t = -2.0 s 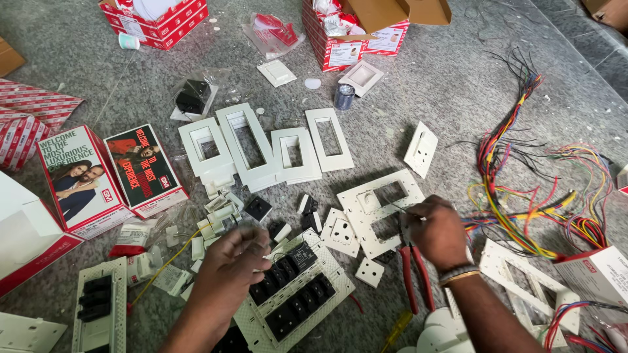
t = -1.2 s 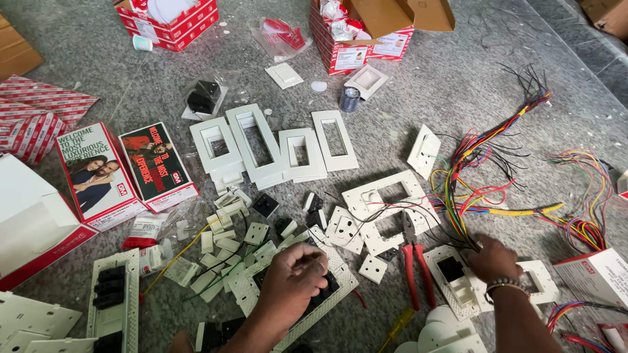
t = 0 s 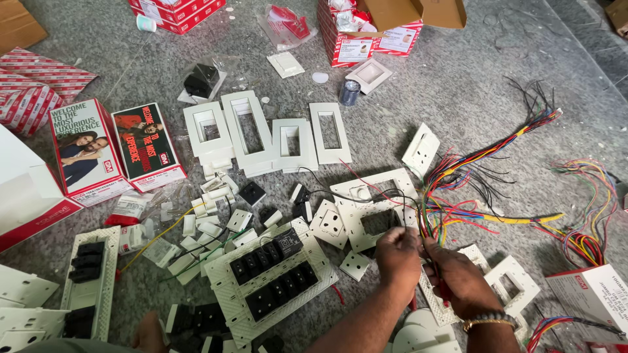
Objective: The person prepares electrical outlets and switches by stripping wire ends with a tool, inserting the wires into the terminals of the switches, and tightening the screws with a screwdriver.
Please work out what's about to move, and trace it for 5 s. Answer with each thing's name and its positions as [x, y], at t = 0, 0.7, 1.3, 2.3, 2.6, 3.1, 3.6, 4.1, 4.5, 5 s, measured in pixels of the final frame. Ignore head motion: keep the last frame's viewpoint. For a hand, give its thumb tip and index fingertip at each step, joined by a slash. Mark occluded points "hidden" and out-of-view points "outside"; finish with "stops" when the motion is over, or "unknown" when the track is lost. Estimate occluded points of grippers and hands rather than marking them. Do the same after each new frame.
bundle of multicolored wires: [432, 188] [462, 183] [463, 194] stops
thin black wire: [358, 199] [404, 204] [280, 290] [275, 270] [269, 270] [292, 287] [278, 281] [278, 280] [278, 280] [263, 269]
white switchboard with two rows of black switches: [272, 280] [272, 280] [272, 280] [274, 277] [268, 266] [256, 267] stops
white mounting plate with two openings: [498, 292] [514, 304] [497, 308] stops
left hand: [417, 234]/[418, 238] [448, 288]/[449, 305] [253, 286]/[246, 294] [245, 311]/[241, 303] [238, 273]/[239, 272] [270, 295]/[268, 295] [261, 289]/[254, 291] [250, 287]/[250, 289] [252, 284]/[252, 285] [255, 272]/[254, 274]
right hand: [431, 242]/[423, 261] [469, 238]/[472, 256] [317, 308]/[308, 292] [323, 262]/[332, 268] [317, 281]/[318, 273] [318, 297]/[312, 286] [297, 276]/[300, 280] [302, 274]/[303, 280] [302, 274]/[303, 280] [341, 260]/[345, 258]

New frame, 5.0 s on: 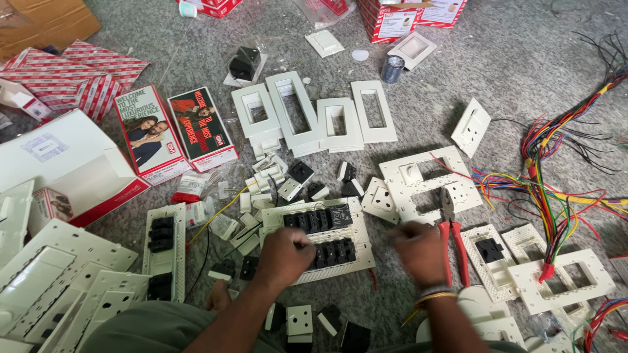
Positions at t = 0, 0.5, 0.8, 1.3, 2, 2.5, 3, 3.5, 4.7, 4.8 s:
thin black wire: [319, 243] [311, 205] [308, 201] [329, 213] [329, 217] [323, 224] [325, 220] [330, 225] [326, 219] [326, 219]
red-handled pliers: [450, 231] [457, 228] [357, 261] [341, 246] [348, 247] [351, 249] [349, 249] [354, 248] [351, 244] [352, 244]
left hand: [312, 246]/[311, 248] [307, 207]/[304, 206] [307, 200]/[302, 202] [326, 217]/[323, 217] [333, 223]/[326, 222] [339, 230]/[313, 229] [335, 228]/[305, 229] [352, 268]/[339, 243] [360, 262]/[347, 226] [359, 261]/[343, 232]
right hand: [391, 235]/[394, 234] [452, 246]/[460, 248] [368, 294]/[355, 276] [345, 293]/[333, 260] [354, 294]/[348, 278] [362, 300]/[343, 273] [348, 302]/[338, 270] [373, 295]/[359, 268] [364, 293]/[347, 265] [365, 294]/[346, 264]

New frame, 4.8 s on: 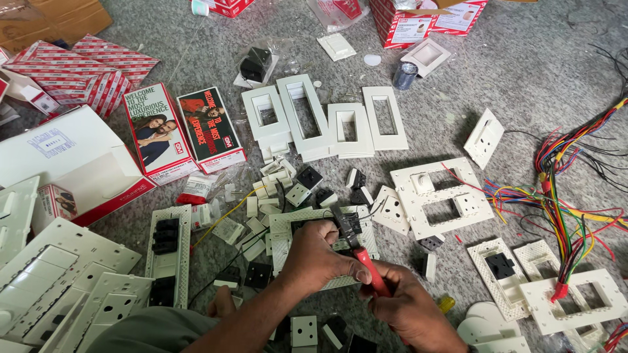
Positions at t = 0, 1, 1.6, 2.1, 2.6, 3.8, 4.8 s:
thin black wire: [336, 231] [329, 233] [372, 252] [365, 247] [364, 248] [361, 244] [363, 241]
red-handled pliers: [361, 257] [413, 232] [397, 282] stops
left hand: [369, 277]/[353, 245] [358, 249]/[327, 253] [360, 259]/[365, 270] [364, 259]/[348, 254] [341, 258]/[343, 249] [337, 251]/[337, 251] [353, 251]/[349, 242]
right hand: [373, 310]/[354, 278] [406, 259]/[406, 243] [385, 245]/[380, 244] [394, 243]/[391, 243] [393, 244]/[389, 240] [385, 246]/[384, 247] [399, 241]/[393, 244]

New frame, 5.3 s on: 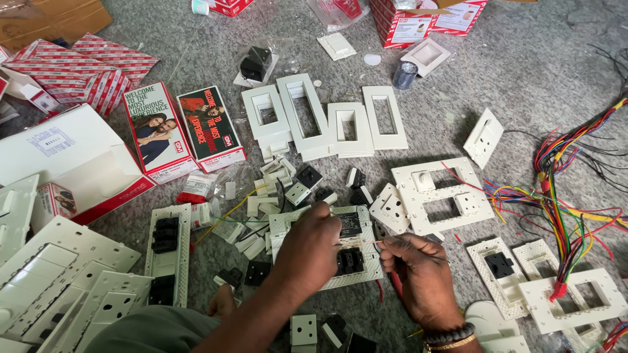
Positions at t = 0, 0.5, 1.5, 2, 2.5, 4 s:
thin black wire: [355, 243] [358, 243] [352, 247] [348, 251] [340, 260] [340, 263]
left hand: [332, 246]/[333, 239] [324, 250]/[332, 240] [328, 245]/[331, 238] [322, 260]/[323, 254] [319, 267]/[316, 262] [315, 269]/[315, 269]
right hand: [393, 242]/[386, 243] [391, 241]/[385, 245] [388, 243]/[379, 250] [381, 249]/[374, 248] [365, 248]/[376, 272] [367, 261]/[364, 263]

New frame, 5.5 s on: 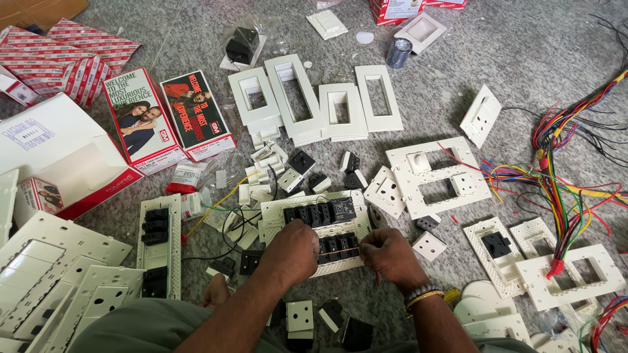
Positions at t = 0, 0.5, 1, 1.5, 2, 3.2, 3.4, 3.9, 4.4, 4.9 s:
thin black wire: [338, 251] [333, 253] [343, 221] [347, 226] [351, 231] [307, 233] [300, 252] [300, 263] stops
yellow screwdriver: [448, 297] [448, 297] [448, 297] [448, 297] [448, 297] [367, 255] [358, 253] stops
left hand: [308, 259]/[311, 260] [307, 260]/[310, 263] [314, 232]/[313, 233] [326, 239]/[322, 238] [332, 243]/[330, 240] [294, 243]/[303, 239] [277, 255]/[277, 246] [273, 265]/[274, 256] [272, 269]/[269, 259] [273, 263]/[272, 252]
right hand: [362, 247]/[362, 255] [354, 249]/[362, 252] [390, 222]/[381, 222] [389, 222]/[380, 221] [386, 218]/[379, 227] [369, 252]/[372, 238] [361, 250]/[366, 231] [361, 245]/[370, 232] [361, 245]/[374, 233] [361, 244]/[375, 234]

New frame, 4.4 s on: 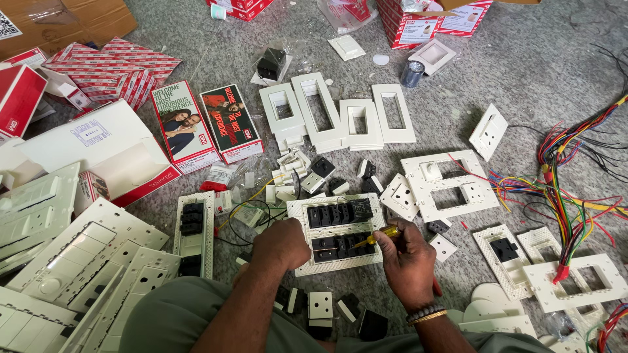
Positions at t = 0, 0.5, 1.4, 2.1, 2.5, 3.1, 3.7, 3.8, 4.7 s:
left hand: [295, 254]/[292, 247] [296, 249]/[294, 241] [296, 254]/[293, 245] [296, 250]/[295, 245] [301, 252]/[299, 243] [304, 254]/[301, 245] [308, 253]/[308, 245] [309, 254]/[308, 246] [315, 254]/[320, 249]
right hand: [377, 234]/[388, 224] [377, 233]/[389, 225] [380, 231]/[394, 230] [380, 231]/[394, 228] [378, 232]/[394, 223] [377, 232]/[394, 227] [373, 234]/[391, 225] [366, 236]/[379, 223] [376, 236]/[374, 215]

